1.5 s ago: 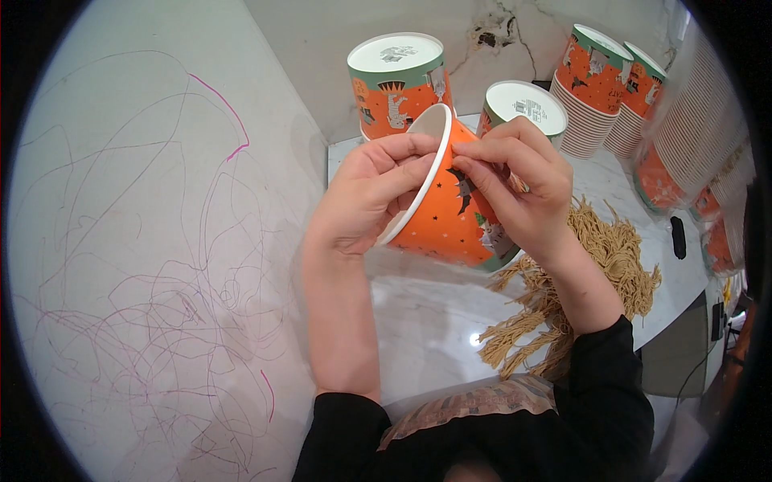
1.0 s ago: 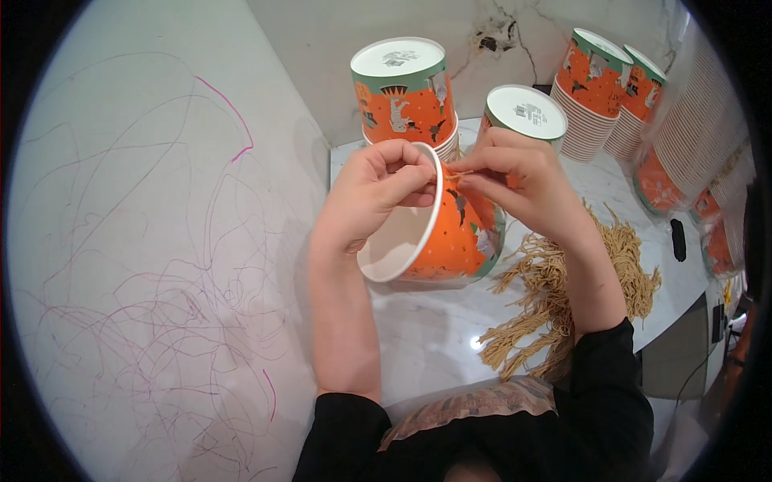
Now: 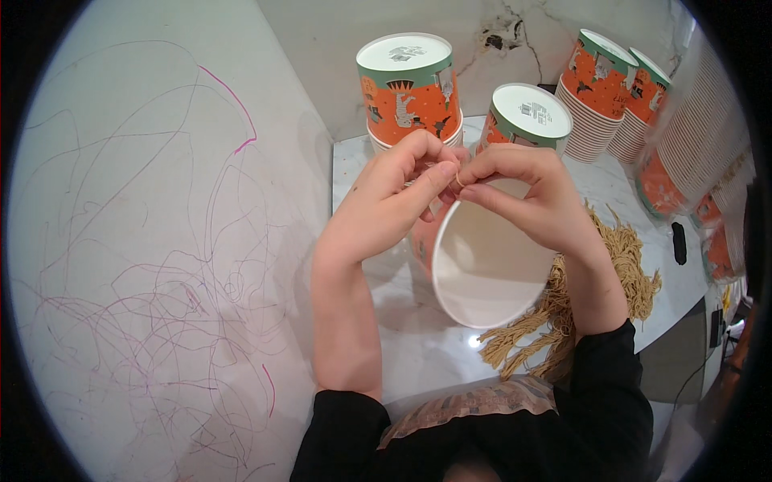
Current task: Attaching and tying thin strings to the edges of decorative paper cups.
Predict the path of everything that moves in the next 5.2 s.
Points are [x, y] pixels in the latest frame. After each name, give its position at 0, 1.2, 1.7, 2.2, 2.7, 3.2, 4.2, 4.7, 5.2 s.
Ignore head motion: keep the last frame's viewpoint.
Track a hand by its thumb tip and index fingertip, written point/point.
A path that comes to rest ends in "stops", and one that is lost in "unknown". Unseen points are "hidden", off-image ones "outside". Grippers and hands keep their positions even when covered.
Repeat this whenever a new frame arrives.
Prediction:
orange decorated paper cup: [482, 255] [467, 258] [464, 256] [467, 256] [458, 262] [452, 258] [455, 256] [471, 244] [489, 240]
thin tan string: [458, 180] [443, 185] [454, 182] [459, 179] [463, 204] [452, 189] [460, 189] [477, 155] [490, 149]
left hand: [449, 165]/[447, 169] [436, 190]/[429, 190] [439, 197]/[434, 186] [457, 189]/[447, 176] [450, 208]/[451, 200] [449, 196]/[442, 185] [451, 191]/[450, 181] [472, 155]/[467, 151] [478, 146]/[471, 136]
right hand: [471, 190]/[463, 175] [478, 174]/[467, 166] [471, 178]/[461, 171] [470, 181]/[458, 168] [474, 238]/[474, 222] [452, 216]/[472, 201] [472, 203]/[477, 191] [489, 173]/[491, 157] [511, 153]/[504, 142]

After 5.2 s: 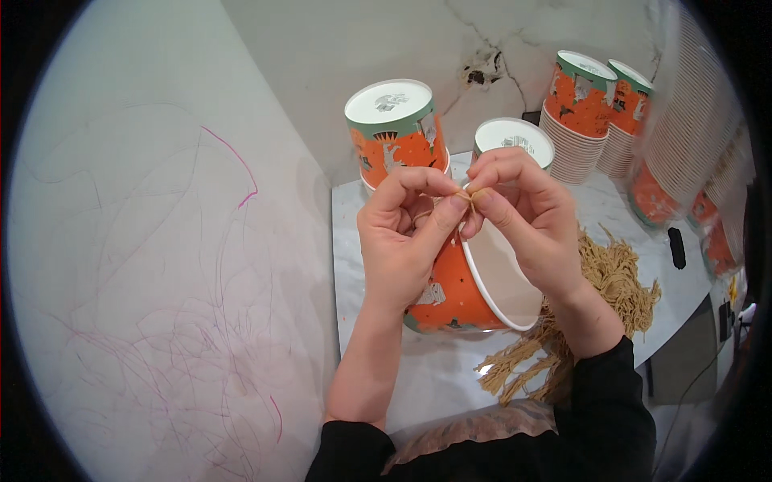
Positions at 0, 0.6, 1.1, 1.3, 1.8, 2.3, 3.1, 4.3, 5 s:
orange decorated paper cup: [468, 280] [463, 289] [467, 282] [460, 285] [461, 278] [455, 272] [450, 274] [443, 309] [423, 290]
thin tan string: [464, 196] [463, 207] [450, 202] [445, 207] [440, 205] [437, 208] [420, 222] [420, 244] [426, 226]
left hand: [454, 195]/[446, 186] [452, 208]/[446, 198] [439, 208]/[427, 200] [435, 213]/[429, 206] [437, 213]/[433, 215] [429, 206]/[426, 212] [413, 207]/[407, 210] [406, 222]/[398, 223] [420, 216]/[418, 213]
right hand: [484, 198]/[477, 188] [475, 212]/[474, 202] [465, 209]/[460, 202] [455, 206]/[448, 207] [453, 212]/[448, 211] [450, 212]/[447, 207] [446, 235]/[452, 231] [442, 261]/[445, 251] [428, 233]/[433, 238]

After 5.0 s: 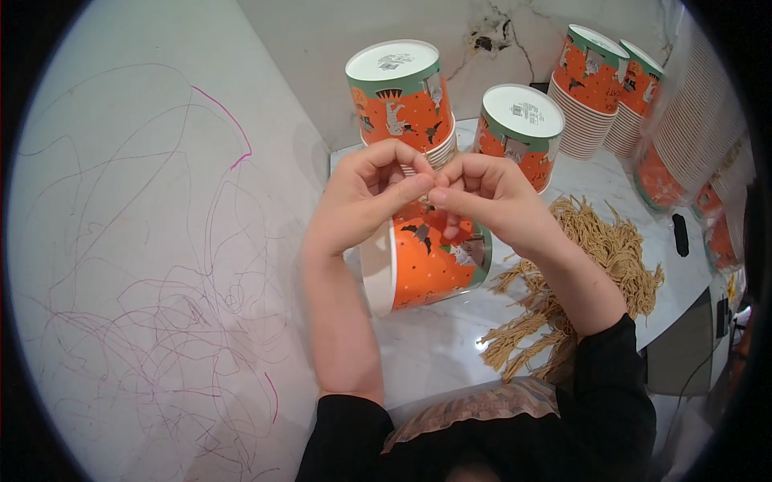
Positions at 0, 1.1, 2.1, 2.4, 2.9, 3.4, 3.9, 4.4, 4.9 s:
orange decorated paper cup: [425, 259] [452, 282] [436, 316] [439, 317] [436, 308] [445, 270] stops
thin tan string: [431, 189] [398, 220] [400, 209] [403, 209] [392, 198] [463, 173] [444, 177] [462, 211] [473, 223]
left hand: [424, 177]/[421, 175] [383, 202]/[374, 206] [373, 150]/[382, 168] [373, 146]/[382, 164] [360, 131]/[368, 146] [364, 152]/[358, 128] [406, 166]/[419, 121] [424, 224]/[428, 197] [451, 211]/[451, 174]
right hand: [432, 196]/[438, 202] [438, 275]/[445, 266] [422, 271]/[426, 275] [427, 274]/[431, 273] [430, 256]/[425, 236] [476, 160]/[475, 160] [462, 213]/[467, 220] [502, 131]/[471, 134] [495, 154]/[476, 173]

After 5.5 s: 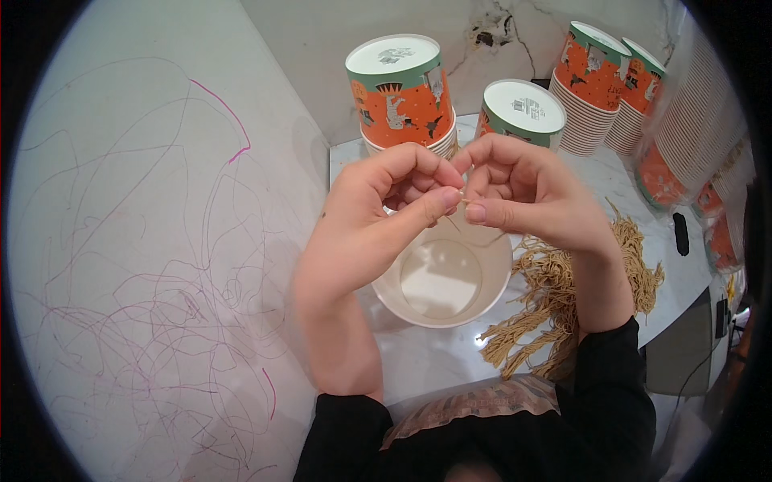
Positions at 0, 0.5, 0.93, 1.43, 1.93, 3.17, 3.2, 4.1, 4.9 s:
orange decorated paper cup: [442, 260] [442, 260] [446, 233] [456, 256] [457, 217] [459, 174] [459, 174] [458, 171] [460, 165]
thin tan string: [468, 229] [480, 230] [561, 180] [526, 219] hidden hidden hidden [465, 199] [475, 195]
left hand: [455, 197]/[453, 182] [430, 306]/[444, 254] [477, 305]/[478, 282] [438, 249]/[438, 210] [449, 227]/[444, 166] [438, 197]/[440, 117] [437, 198]/[439, 117] [442, 201]/[441, 121] [451, 196]/[445, 119]
right hand: [468, 201]/[464, 201] [486, 170]/[486, 169] [606, 101]/[600, 87] [530, 223]/[532, 226] [540, 116]/[542, 114] [474, 207]/[467, 192] [474, 209]/[465, 192] [475, 208]/[473, 191] [489, 196]/[483, 177]

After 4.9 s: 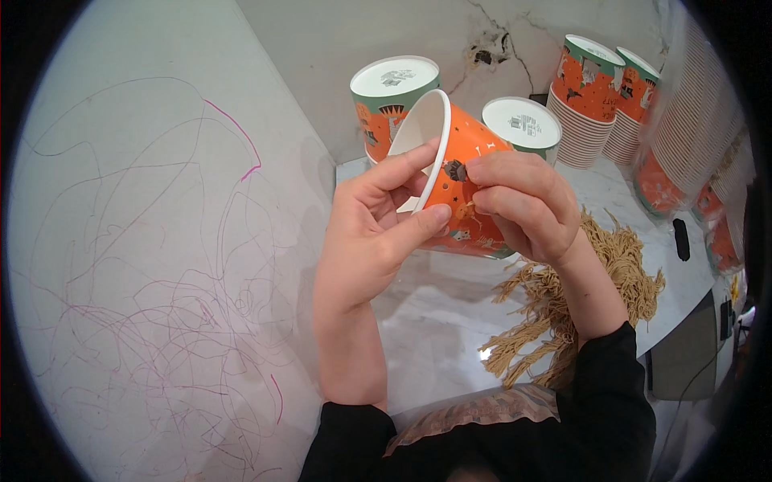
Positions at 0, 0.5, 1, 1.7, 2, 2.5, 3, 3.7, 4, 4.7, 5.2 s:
orange decorated paper cup: [456, 183] [459, 203] [457, 197] [435, 190] [437, 213] [460, 228] [463, 259] [445, 263] [455, 257] stops
thin tan string: [470, 211] [465, 194] [437, 176] [433, 184] [459, 185] [466, 180] [451, 190] [446, 214] [442, 217] [440, 214] [440, 209]
left hand: [448, 212]/[441, 140] [438, 190]/[446, 149] [439, 188]/[455, 149] [446, 201]/[452, 149] [445, 204]/[448, 159] [429, 193]/[434, 163] [441, 182]/[427, 141] [437, 216]/[431, 188] [405, 202]/[398, 173] [437, 215]/[432, 208] [432, 215]/[427, 192]
right hand: [484, 212]/[477, 194] [484, 196]/[476, 180] [485, 200]/[477, 174] [485, 213]/[476, 181] [480, 212]/[472, 187] [493, 180]/[495, 170] [461, 205]/[457, 176] [452, 224]/[449, 212] [457, 219]/[453, 209] [462, 225]/[460, 210] [463, 225]/[460, 210]

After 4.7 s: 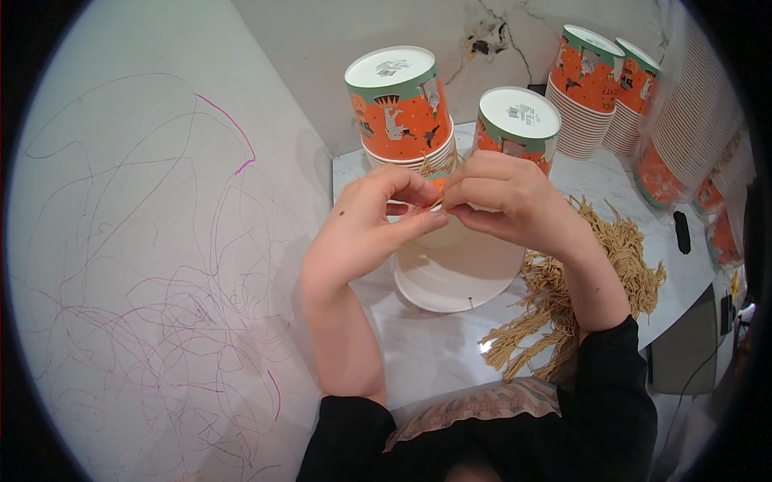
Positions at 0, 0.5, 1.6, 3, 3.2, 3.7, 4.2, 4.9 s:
orange decorated paper cup: [456, 253] [453, 252] [457, 248] [458, 255] [458, 270] [454, 274] stops
thin tan string: [437, 205] [437, 200] [417, 229] [432, 267] [419, 274] [405, 273] [398, 272] [402, 268]
left hand: [434, 206]/[428, 199] [428, 206]/[423, 183] [437, 197]/[426, 194] [452, 194]/[447, 184] [453, 193]/[450, 186] [446, 195]/[442, 196] [437, 189]/[433, 189] [439, 188]/[436, 186]
right hand: [460, 216]/[458, 201] [461, 216]/[458, 201] [465, 184]/[466, 183] [456, 181]/[451, 169] [457, 179]/[451, 171] [462, 202]/[461, 179] [451, 218]/[459, 197] [459, 210]/[462, 195]

